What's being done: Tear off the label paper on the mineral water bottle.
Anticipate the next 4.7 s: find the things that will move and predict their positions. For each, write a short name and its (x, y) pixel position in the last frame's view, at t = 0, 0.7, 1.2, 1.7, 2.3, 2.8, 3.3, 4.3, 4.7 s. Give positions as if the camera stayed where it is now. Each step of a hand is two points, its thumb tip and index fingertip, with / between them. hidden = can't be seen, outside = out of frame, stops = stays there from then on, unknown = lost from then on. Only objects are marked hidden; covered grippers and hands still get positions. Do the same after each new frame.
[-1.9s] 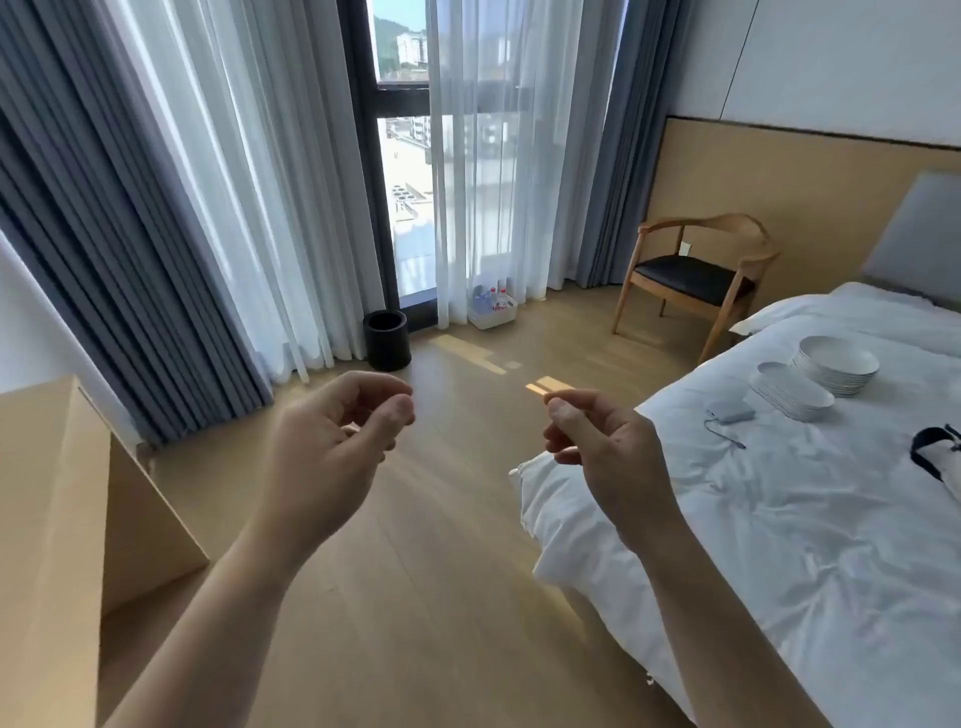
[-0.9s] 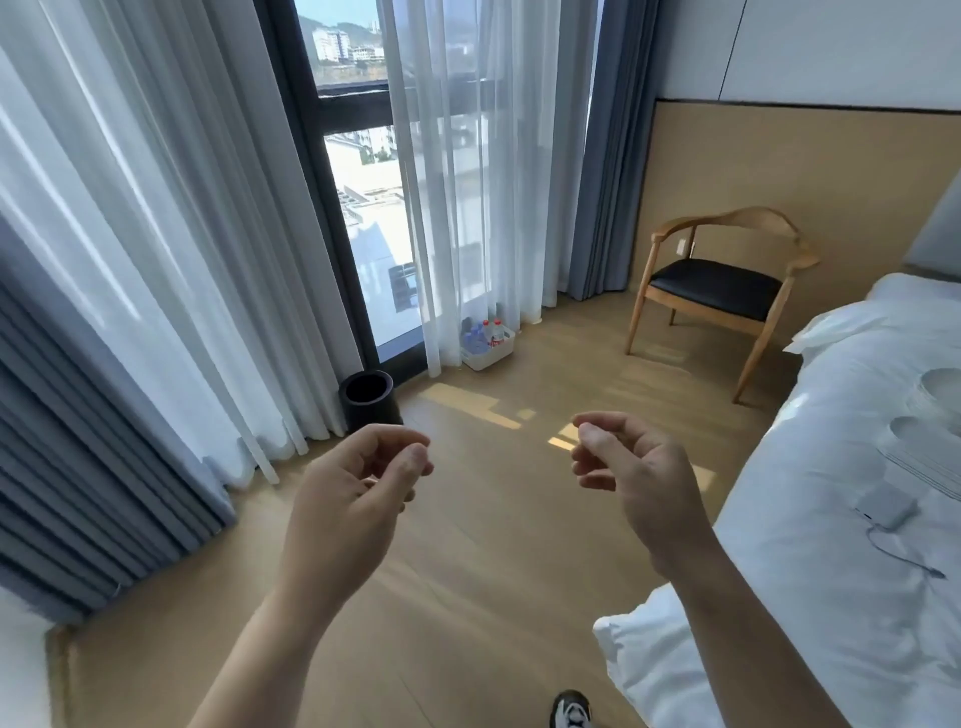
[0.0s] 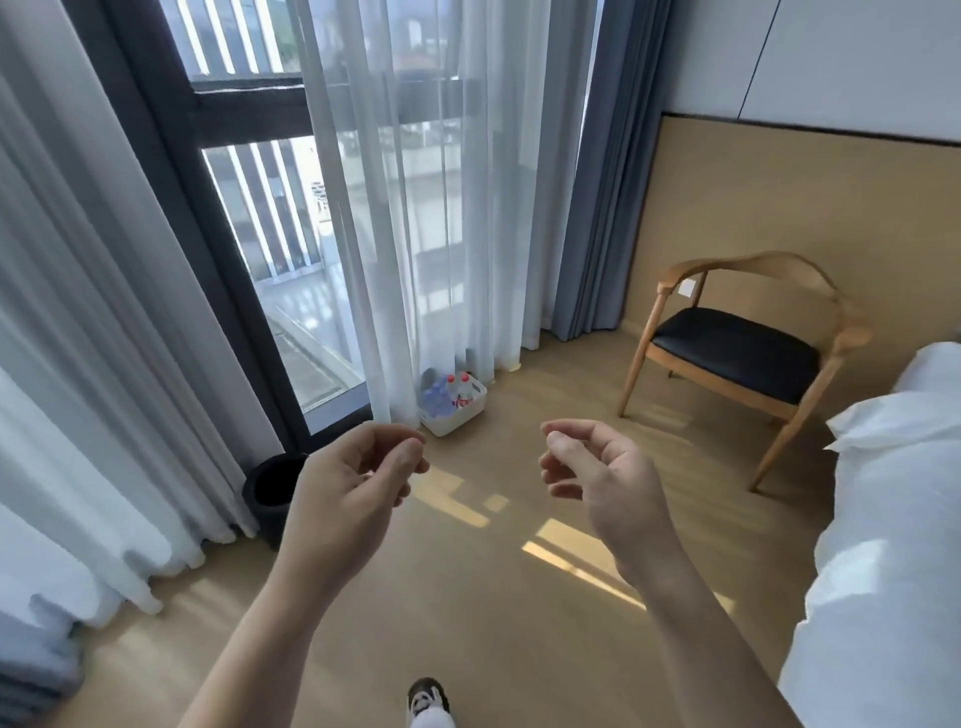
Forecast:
red-capped water bottle: (466, 389) (466, 389) (466, 389) (466, 389) (466, 389) (466, 389) (463, 382) (451, 343) (450, 339)
red and white bottle label: hidden hidden hidden hidden hidden hidden (462, 384) (450, 340) (450, 339)
left hand: (413, 443)/(430, 445) (436, 245)/(446, 240) (447, 210)/(453, 208) (440, 216)/(445, 211) (445, 278)/(448, 275) (443, 349)/(447, 346) (441, 346)/(445, 345) (454, 336)/(458, 342) (454, 335)/(443, 337)
right hand: (555, 434)/(542, 433) (519, 257)/(512, 256) (507, 218)/(502, 216) (494, 214)/(489, 213) (473, 284)/(469, 281) (472, 370)/(469, 367) (458, 382)/(457, 377) (443, 325)/(439, 337) (441, 321)/(440, 325)

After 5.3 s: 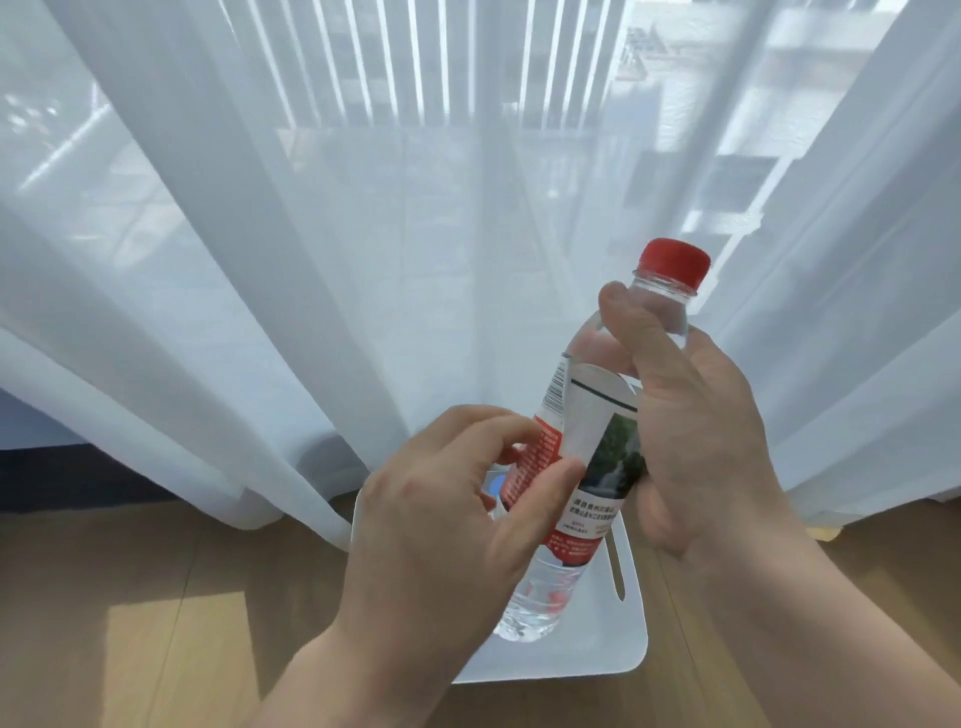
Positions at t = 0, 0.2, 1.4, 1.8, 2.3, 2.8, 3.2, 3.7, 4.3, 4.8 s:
red-capped water bottle: (601, 443) (588, 440) (553, 434) (572, 431) (579, 418) (552, 445) (548, 453) (400, 363) (474, 397) (550, 380)
red and white bottle label: (583, 465) (571, 469) (525, 470) (542, 457) (552, 448) (536, 479) (524, 495) (527, 452) (611, 521) (600, 527)
left hand: (584, 451)/(564, 437) (557, 448)/(549, 465) (458, 357)/(467, 371) (406, 325)/(424, 318) (535, 398)/(534, 346) (458, 426)/(493, 420) (567, 515)/(572, 404) (468, 427)/(436, 337) (476, 391)/(478, 351) (619, 512)/(530, 431)
right hand: (602, 281)/(607, 302) (582, 288)/(585, 309) (566, 306)/(547, 344) (638, 305)/(574, 288) (625, 314)/(587, 308) (596, 347)/(558, 341) (609, 387)/(569, 353) (514, 430)/(531, 432) (505, 410)/(500, 331) (507, 370)/(562, 372)

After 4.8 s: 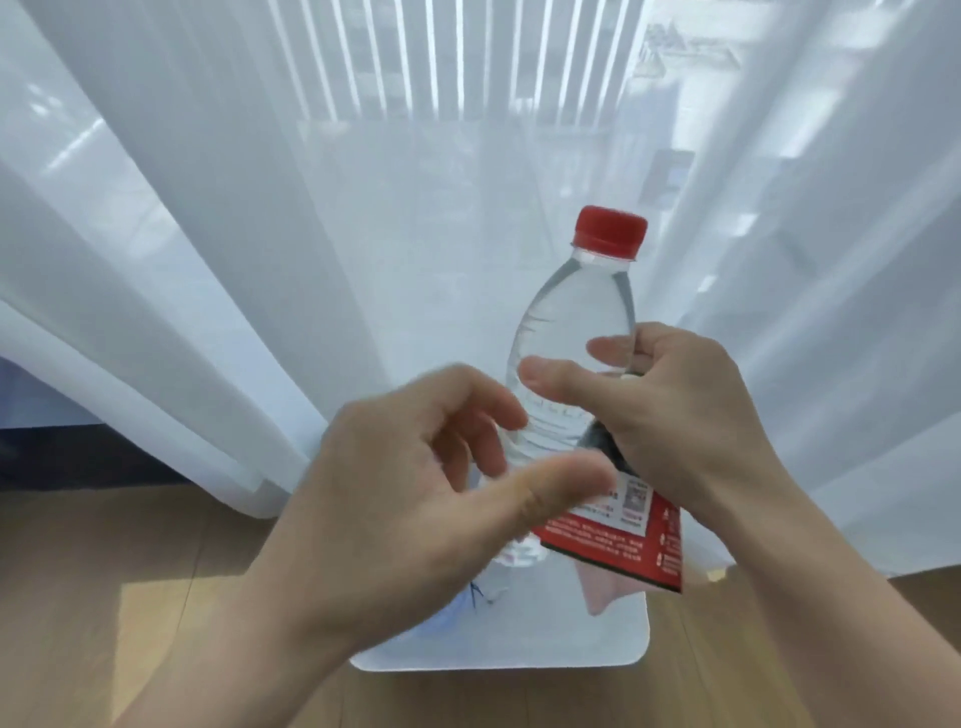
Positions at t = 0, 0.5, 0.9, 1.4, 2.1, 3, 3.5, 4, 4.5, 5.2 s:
red-capped water bottle: (568, 375) (628, 354) (597, 409) (591, 469) (583, 493) (592, 504) stops
red-capped water bottle: (489, 566) (489, 566) (489, 566) (489, 566) (489, 566) (504, 576) (509, 518) (599, 408) (620, 381) (610, 387)
red and white bottle label: (616, 518) (388, 451) (387, 480) (409, 481) (407, 476) (414, 499) stops
red and white bottle label: hidden (483, 596) (483, 596) (483, 596) (483, 596) (509, 585) (527, 577) (573, 428) (551, 406) (560, 407)
left hand: (637, 502)/(548, 424) (337, 424)/(344, 435) (346, 420)/(349, 417) (417, 489)/(415, 472) (403, 503)/(385, 485) (516, 576)/(526, 536) (512, 439)/(506, 436) (606, 473)/(549, 413) (471, 371)/(466, 388) (449, 341)/(438, 323)
right hand: (526, 364)/(579, 367) (579, 338)/(626, 332) (558, 427)/(594, 377) (573, 499)/(593, 449) (560, 521)/(587, 478) (607, 477)/(593, 395) (479, 527)/(474, 465) (619, 296)/(608, 316) (624, 284)/(618, 285) (608, 300)/(597, 309)

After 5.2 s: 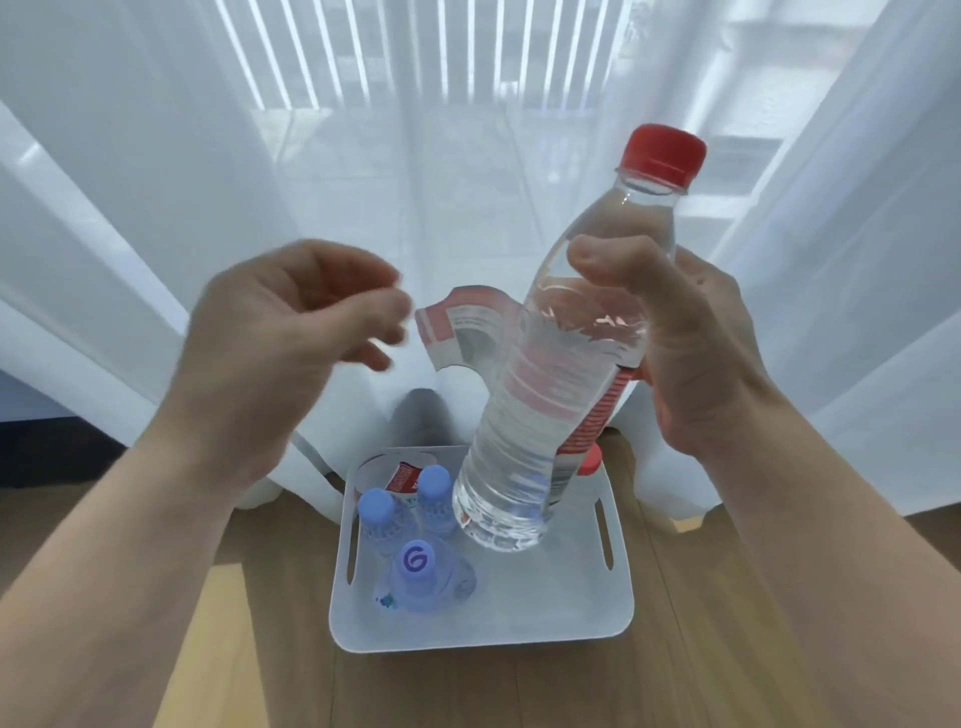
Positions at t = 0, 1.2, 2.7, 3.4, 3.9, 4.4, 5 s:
red-capped water bottle: (575, 345) (370, 302) (538, 336) (528, 470) (530, 506) (531, 518) (531, 533)
red and white bottle label: (526, 368) (489, 386) (541, 450) (373, 489) (301, 390) (375, 429) (396, 474)
left hand: (415, 309)/(404, 291) (404, 387)/(415, 303) (505, 399)/(509, 411) (307, 381)/(303, 381) (260, 288)/(265, 289) (346, 360)/(352, 360) (344, 476)/(339, 489)
right hand: (573, 260)/(564, 270) (567, 312)/(532, 332) (502, 312)/(559, 253) (522, 483)/(540, 406) (529, 531)/(532, 456) (531, 553)/(529, 473) (548, 574)/(523, 499)

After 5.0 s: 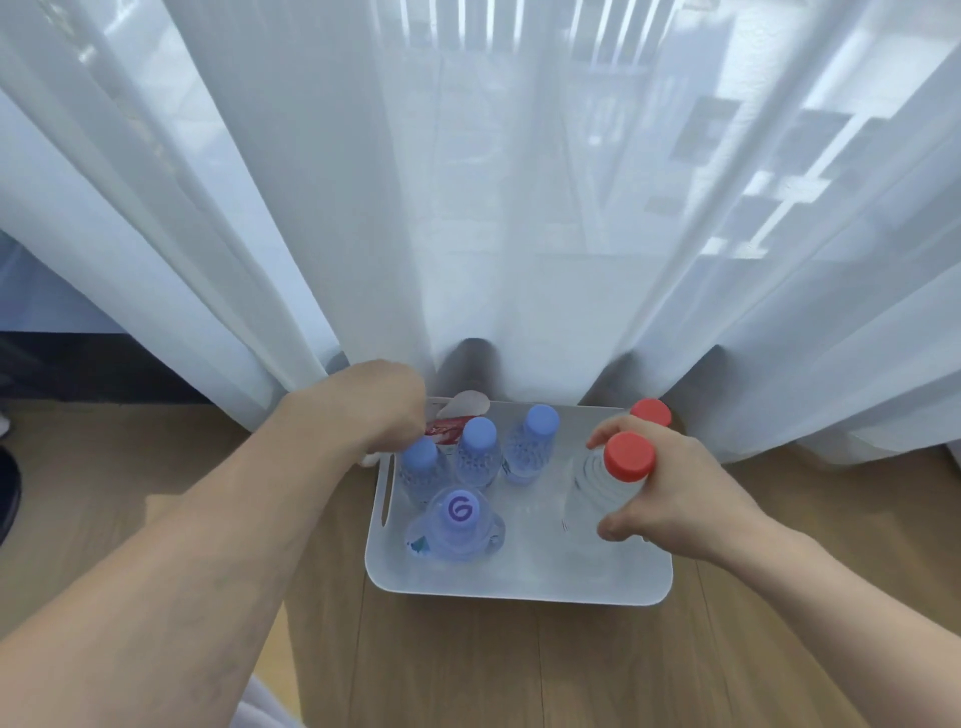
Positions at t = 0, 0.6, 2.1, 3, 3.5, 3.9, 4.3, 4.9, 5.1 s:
red-capped water bottle: (605, 489) (621, 540) (656, 551) stops
red and white bottle label: (451, 417) (479, 406) (452, 414) stops
blue-capped water bottle: (476, 453) (476, 453) (733, 230) (735, 285) (804, 277) (816, 291) (870, 305) (772, 303) (670, 341)
pale blue and white bottle label: hidden hidden (621, 343) (652, 381) (578, 343) (557, 365) (536, 420) (509, 490) (509, 490)
left hand: (397, 414)/(391, 427) (467, 414)/(469, 404) (585, 228)/(622, 284) (682, 333)/(665, 366) (543, 253)/(549, 291) (505, 287)/(507, 319) (446, 329)/(447, 342) (412, 364)/(414, 374) (443, 348)/(423, 367)
right hand: (609, 534)/(587, 456) (676, 541)/(635, 494) (817, 110)/(736, 147) (749, 159)/(718, 185) (932, 119)/(816, 146) (909, 125)/(783, 151) outside/(834, 182) (777, 240)/(725, 234) (628, 315)/(637, 306)

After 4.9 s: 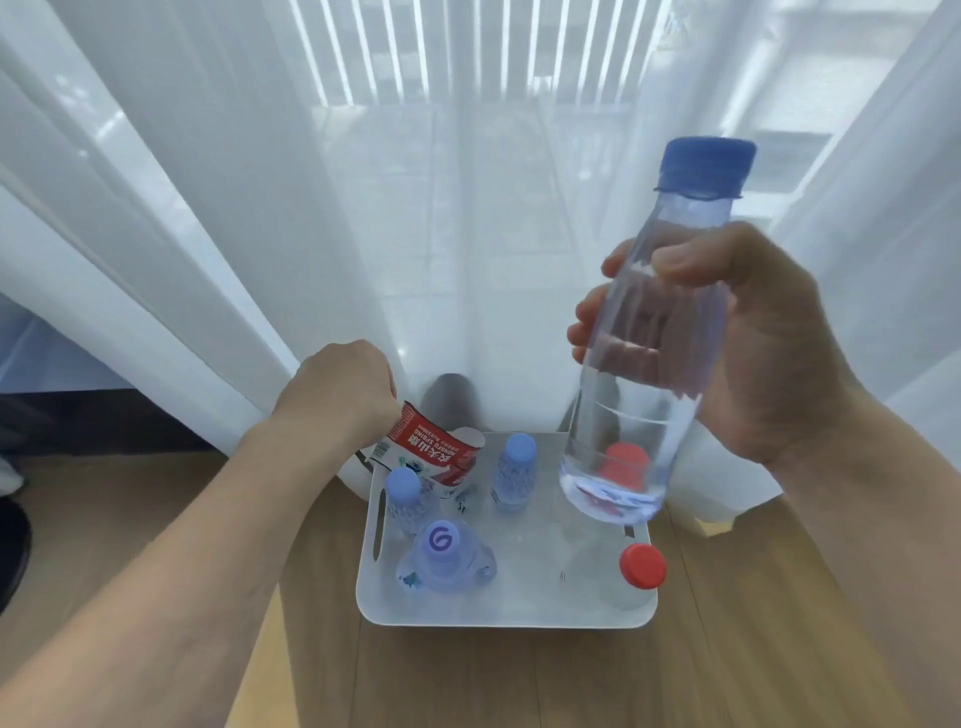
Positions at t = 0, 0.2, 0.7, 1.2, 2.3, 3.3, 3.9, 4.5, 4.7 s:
red and white bottle label: (425, 447) (425, 447) (436, 447) (449, 456) (441, 438) (449, 442) stops
blue-capped water bottle: (649, 338) (584, 373) (555, 488) (529, 572) (544, 576) stops
blue-capped water bottle: (514, 473) (514, 473) (514, 473) (514, 473) (534, 446) (668, 351) (642, 343) (562, 379) (555, 397)
pale blue and white bottle label: hidden hidden hidden hidden (514, 483) (594, 421) (401, 332) (418, 424) hidden
left hand: (382, 403)/(386, 412) (408, 387)/(392, 405) (439, 375)/(410, 385) (455, 383)/(435, 365) (450, 342)/(434, 352) (554, 388)/(556, 394) (393, 304)/(387, 312) (404, 403)/(400, 414) (409, 368)/(406, 369)
right hand: (650, 285)/(610, 281) (547, 352)/(555, 344) (555, 495)/(553, 447) (571, 557)/(546, 560) (545, 407)/(537, 363) (759, 134)/(703, 167) (664, 206)/(690, 197) (534, 303)/(559, 254) (520, 357)/(539, 295)

